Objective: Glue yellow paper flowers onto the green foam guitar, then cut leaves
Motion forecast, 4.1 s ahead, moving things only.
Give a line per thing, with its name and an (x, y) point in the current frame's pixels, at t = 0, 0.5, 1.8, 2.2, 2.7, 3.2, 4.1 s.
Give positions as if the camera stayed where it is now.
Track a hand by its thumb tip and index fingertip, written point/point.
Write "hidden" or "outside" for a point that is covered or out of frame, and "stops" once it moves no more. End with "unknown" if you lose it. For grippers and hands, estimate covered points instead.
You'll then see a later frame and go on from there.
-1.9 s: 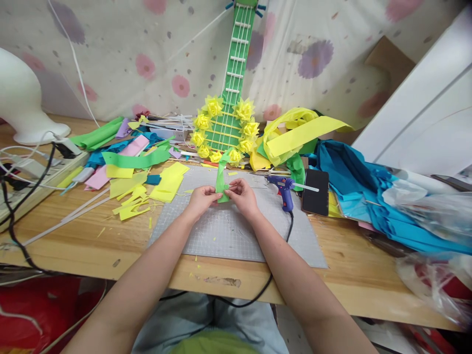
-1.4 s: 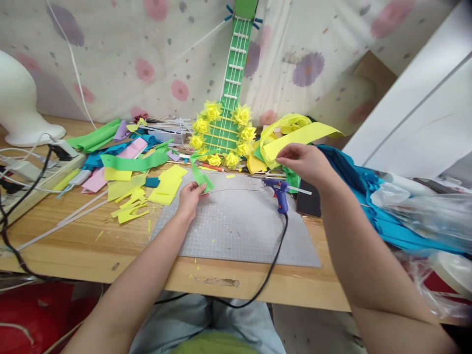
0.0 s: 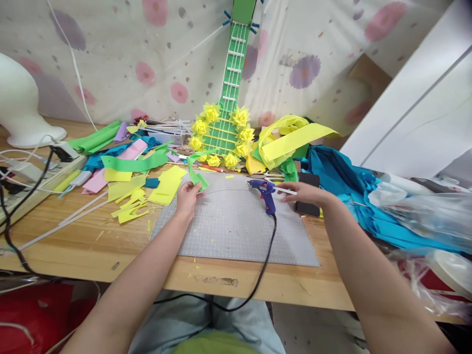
green paper strip: (194, 174) (193, 174) (193, 174) (205, 176) (208, 180) (192, 177) (214, 181)
white-handled scissors: hidden hidden (256, 121) (227, 179) (234, 182) (228, 189) (238, 183)
left hand: (202, 183)/(197, 185) (202, 183)/(197, 185) (200, 183)/(196, 184) (211, 188)/(205, 191) (218, 192)/(216, 191) (203, 182)/(202, 183) (220, 189)/(216, 186)
right hand: (278, 199)/(272, 190) (277, 181)/(271, 177) (239, 132)/(245, 134) (210, 192)/(224, 185) (217, 193)/(231, 187) (222, 197)/(229, 192) (224, 192)/(233, 189)

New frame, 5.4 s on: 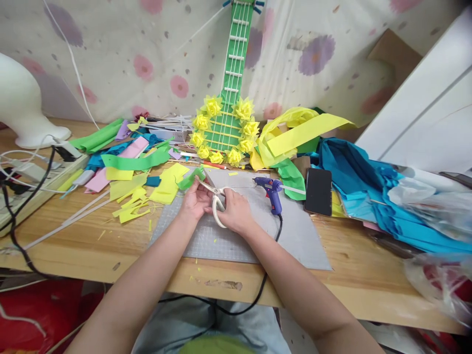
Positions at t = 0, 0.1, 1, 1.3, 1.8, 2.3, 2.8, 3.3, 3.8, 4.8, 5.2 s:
green paper strip: (190, 179) (190, 180) (192, 180) (191, 180) (194, 178) (195, 177) (196, 177) (198, 175) (200, 175) (204, 174) (205, 175)
white-handled scissors: (215, 195) (215, 195) (218, 195) (219, 194) (229, 192) (228, 193) (228, 194) (230, 197) (234, 199) (234, 200) (238, 197)
left hand: (200, 175)/(202, 180) (202, 175)/(205, 179) (203, 178)/(206, 179) (203, 179)/(205, 178) (214, 182)/(210, 181) (215, 184)/(213, 180) (216, 185)/(214, 182) (215, 187)/(212, 184) (217, 189)/(213, 186) (218, 194)/(216, 190) (217, 194)/(215, 190)
right hand: (208, 207)/(220, 198) (208, 207)/(221, 198) (217, 202)/(226, 199) (217, 202)/(226, 200) (223, 199)/(231, 199) (222, 203)/(232, 202) (223, 204)/(233, 204) (226, 205)/(235, 207) (231, 206)/(241, 209) (231, 209)/(241, 209) (233, 205)/(244, 206)

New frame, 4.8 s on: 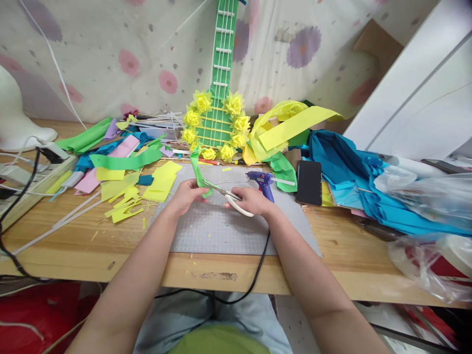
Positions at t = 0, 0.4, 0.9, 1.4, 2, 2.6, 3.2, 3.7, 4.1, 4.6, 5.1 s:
green paper strip: (196, 170) (197, 171) (193, 176) (195, 178) (202, 174) (183, 170) (185, 171) (183, 170) (183, 170) (187, 169) (192, 168)
white-handled scissors: (227, 195) (231, 192) (227, 187) (235, 179) (230, 177) (218, 191) (221, 191) (221, 191) (222, 192) (228, 193) (230, 193)
left hand: (211, 190)/(209, 186) (210, 189)/(208, 186) (217, 191)/(215, 186) (217, 190)/(217, 182) (219, 184)/(218, 186) (197, 171)/(195, 175) (204, 176)/(202, 178) (203, 175)/(201, 177) (204, 176)/(201, 179) (208, 179)/(204, 182) (212, 183)/(208, 184)
right hand: (225, 204)/(235, 203) (226, 199)/(237, 200) (218, 184)/(215, 189) (220, 187)/(226, 186) (220, 186)/(228, 185) (211, 200)/(224, 199) (213, 200)/(224, 202) (213, 201)/(224, 202) (216, 200)/(226, 203) (224, 202)/(234, 204) (227, 205)/(238, 203)

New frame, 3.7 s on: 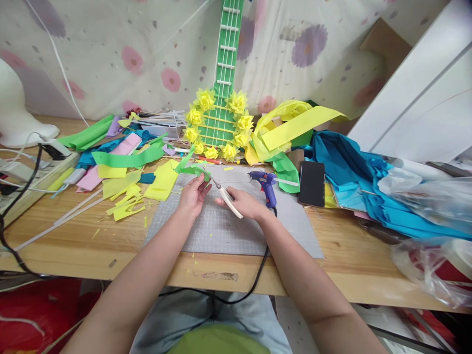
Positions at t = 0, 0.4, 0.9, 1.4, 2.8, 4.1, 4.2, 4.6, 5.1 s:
green paper strip: (185, 169) (185, 169) (189, 168) (195, 168) (206, 164) (207, 153) stops
white-handled scissors: (223, 191) (224, 192) (230, 193) (232, 193) (232, 181) (226, 184) (225, 186) (221, 191) (221, 190)
left hand: (205, 174)/(203, 176) (207, 176)/(203, 178) (211, 179)/(206, 181) (214, 182)/(210, 184) (219, 189)/(219, 187) (209, 178)/(206, 179) (207, 178)/(205, 179) (207, 180)/(205, 181) (207, 182)/(205, 181)
right hand: (215, 201)/(226, 202) (218, 200)/(228, 203) (227, 202)/(236, 204) (229, 205)/(240, 203) (219, 177)/(224, 183) (219, 192)/(227, 186) (218, 197)/(227, 192) (214, 202)/(225, 195) (214, 201)/(225, 193)

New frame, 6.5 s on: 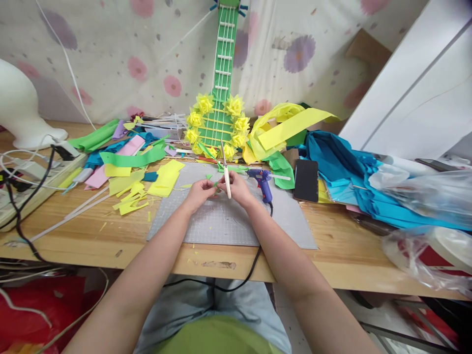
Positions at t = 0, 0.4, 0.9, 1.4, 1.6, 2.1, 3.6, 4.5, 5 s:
white-handled scissors: (226, 172) (230, 168) (235, 167) (231, 171) (231, 170) (227, 176) (222, 187) (215, 187) (214, 187)
small green paper leaf piece: (215, 184) (214, 185) (216, 183) (216, 178) (216, 178) (210, 179) (205, 178) stops
left hand: (220, 187)/(215, 188) (219, 183)/(222, 191) (216, 180)/(217, 182) (216, 179)/(215, 182) (218, 179)/(216, 181) (212, 176)/(209, 178) (206, 175)/(202, 177) (201, 173)/(202, 174) (201, 173)/(202, 174)
right hand: (215, 185)/(223, 179) (218, 182)/(223, 178) (222, 178)/(225, 176) (216, 179)/(226, 176) (218, 179)/(227, 175) (218, 185)/(228, 183) (217, 194)/(227, 192) (209, 194)/(221, 189) (211, 193)/(222, 189)

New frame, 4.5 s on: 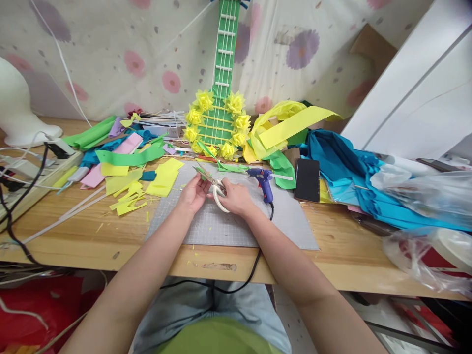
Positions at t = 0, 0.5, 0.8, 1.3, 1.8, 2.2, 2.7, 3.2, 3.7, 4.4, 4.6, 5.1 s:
green paper strip: (205, 149) (205, 149) (205, 149) (205, 149) (205, 149) (205, 149) (205, 149) (205, 149) (205, 149) (209, 149) (211, 149) (222, 167)
white-handled scissors: (215, 187) (214, 186) (216, 186) (221, 184) (226, 181) (234, 175) (234, 174) (234, 174) (234, 174) (234, 174) (235, 172) (242, 171)
small green paper leaf piece: (203, 175) (203, 175) (202, 175) (201, 175) (201, 176) (192, 173) stops
left hand: (200, 173)/(202, 173) (200, 172)/(201, 173) (201, 173)/(201, 173) (202, 173)/(199, 175) (201, 174)/(198, 176) (195, 169)/(189, 172) (197, 176)/(193, 172) (194, 180)/(193, 169) (197, 175)/(199, 169) (217, 159)/(221, 161) (217, 152)/(220, 153) (224, 167)/(223, 166)
right hand: (209, 194)/(221, 189) (211, 192)/(222, 188) (212, 193)/(224, 190) (218, 190)/(227, 190) (220, 184)/(229, 185) (228, 177)/(235, 182) (229, 177)/(234, 182) (229, 178)/(234, 182) (229, 177)/(234, 182) (229, 177)/(235, 182) (230, 176)/(235, 182) (225, 179)/(234, 178)

